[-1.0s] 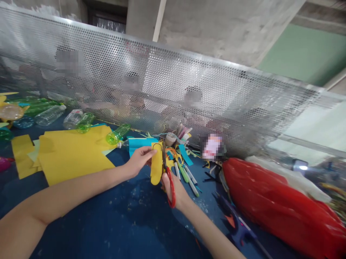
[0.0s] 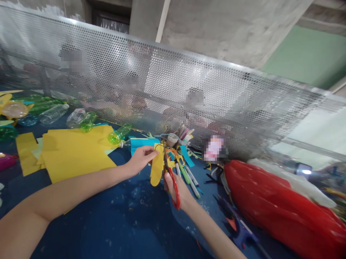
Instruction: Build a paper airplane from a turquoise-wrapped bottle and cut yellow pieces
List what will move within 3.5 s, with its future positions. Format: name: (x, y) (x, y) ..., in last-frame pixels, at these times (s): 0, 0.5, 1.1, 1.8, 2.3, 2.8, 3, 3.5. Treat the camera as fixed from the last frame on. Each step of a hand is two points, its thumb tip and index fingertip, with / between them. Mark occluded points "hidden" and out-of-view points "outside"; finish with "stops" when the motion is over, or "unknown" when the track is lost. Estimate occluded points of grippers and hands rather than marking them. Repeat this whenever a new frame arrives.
yellow paper strip with rounded ends: (157, 165) (158, 165) (157, 164) (159, 166) (160, 166) (156, 165) (153, 162) (149, 158)

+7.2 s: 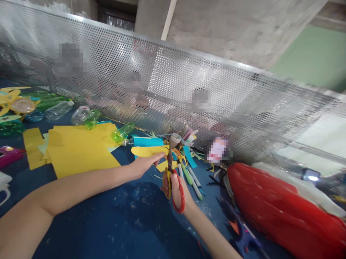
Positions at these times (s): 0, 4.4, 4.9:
yellow paper strip with rounded ends: (150, 151) (156, 139) (156, 141)
left hand: (163, 153)/(155, 164) (160, 148)/(159, 155) (162, 148)/(158, 157)

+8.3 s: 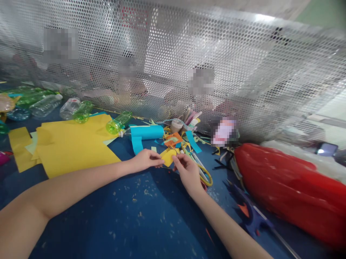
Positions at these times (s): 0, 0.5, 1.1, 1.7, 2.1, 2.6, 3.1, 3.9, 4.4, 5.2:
yellow paper strip with rounded ends: (169, 157) (169, 158) (166, 159) (163, 154) (166, 153) (168, 154) (169, 153) (167, 152) (169, 151) (161, 155)
left hand: (166, 162)/(163, 167) (166, 164)/(162, 167) (166, 169)/(159, 170) (166, 163)/(162, 165) (166, 161)/(163, 165) (164, 160)/(163, 164) (164, 159)/(163, 164) (165, 160)/(162, 161) (163, 158)/(162, 160) (165, 158)/(163, 154)
right hand: (173, 156)/(174, 159) (172, 156)/(175, 161) (170, 158)/(173, 162) (164, 163)/(167, 166) (166, 162)/(168, 166) (166, 161)/(171, 166) (166, 161)/(169, 166) (168, 159)/(170, 163) (171, 157)/(171, 162) (163, 165)/(170, 160)

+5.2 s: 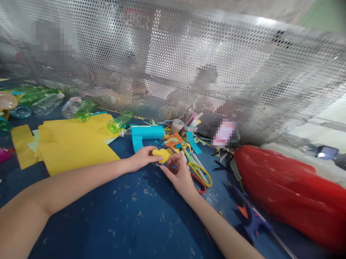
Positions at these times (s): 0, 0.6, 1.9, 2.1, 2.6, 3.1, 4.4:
yellow paper strip with rounded ends: (162, 155) (163, 156) (166, 161) (165, 161) (164, 162) (161, 160) (159, 147)
left hand: (165, 158)/(163, 154) (166, 164)/(165, 160) (164, 159)/(160, 158) (162, 161)/(159, 153) (161, 163)/(163, 153) (162, 161)/(166, 152) (158, 150)/(165, 137)
right hand: (163, 165)/(170, 160) (166, 162)/(165, 159) (168, 161)/(171, 164) (169, 161)/(172, 158) (167, 161)/(175, 163) (173, 160)/(175, 160) (185, 169)/(187, 183)

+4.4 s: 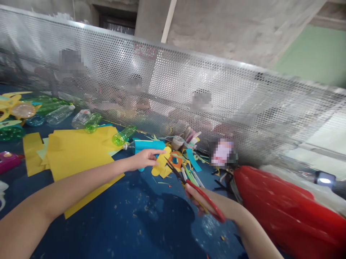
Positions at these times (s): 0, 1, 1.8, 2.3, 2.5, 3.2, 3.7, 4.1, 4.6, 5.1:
scissors with red and yellow handles: (189, 187) (197, 185) stops
yellow paper strip with rounded ends: (161, 162) (160, 172) (158, 181) (156, 188) (157, 190) (147, 175) (149, 174) (147, 177) hidden hidden
rectangular yellow paper scrap: (167, 171) (167, 171) (167, 171) (167, 171) (167, 171) (167, 171) (167, 171) (175, 170) (169, 168) (168, 169)
left hand: (160, 165)/(167, 152) (159, 173)/(168, 161) (167, 172)/(168, 176) (166, 182)/(165, 181) (165, 182)/(164, 183) (154, 169)/(157, 171) (151, 180)/(153, 171) (162, 176)/(157, 173) (166, 176)/(165, 173) (165, 173)/(165, 167)
right hand: (186, 186)/(188, 201) (196, 182)/(202, 187) (164, 183)/(166, 188) (162, 184)/(164, 188) (162, 183)/(166, 190) (164, 185)/(159, 175) (166, 184)/(161, 181) (169, 179)/(166, 181) (165, 187)/(160, 186) (177, 174)/(176, 166)

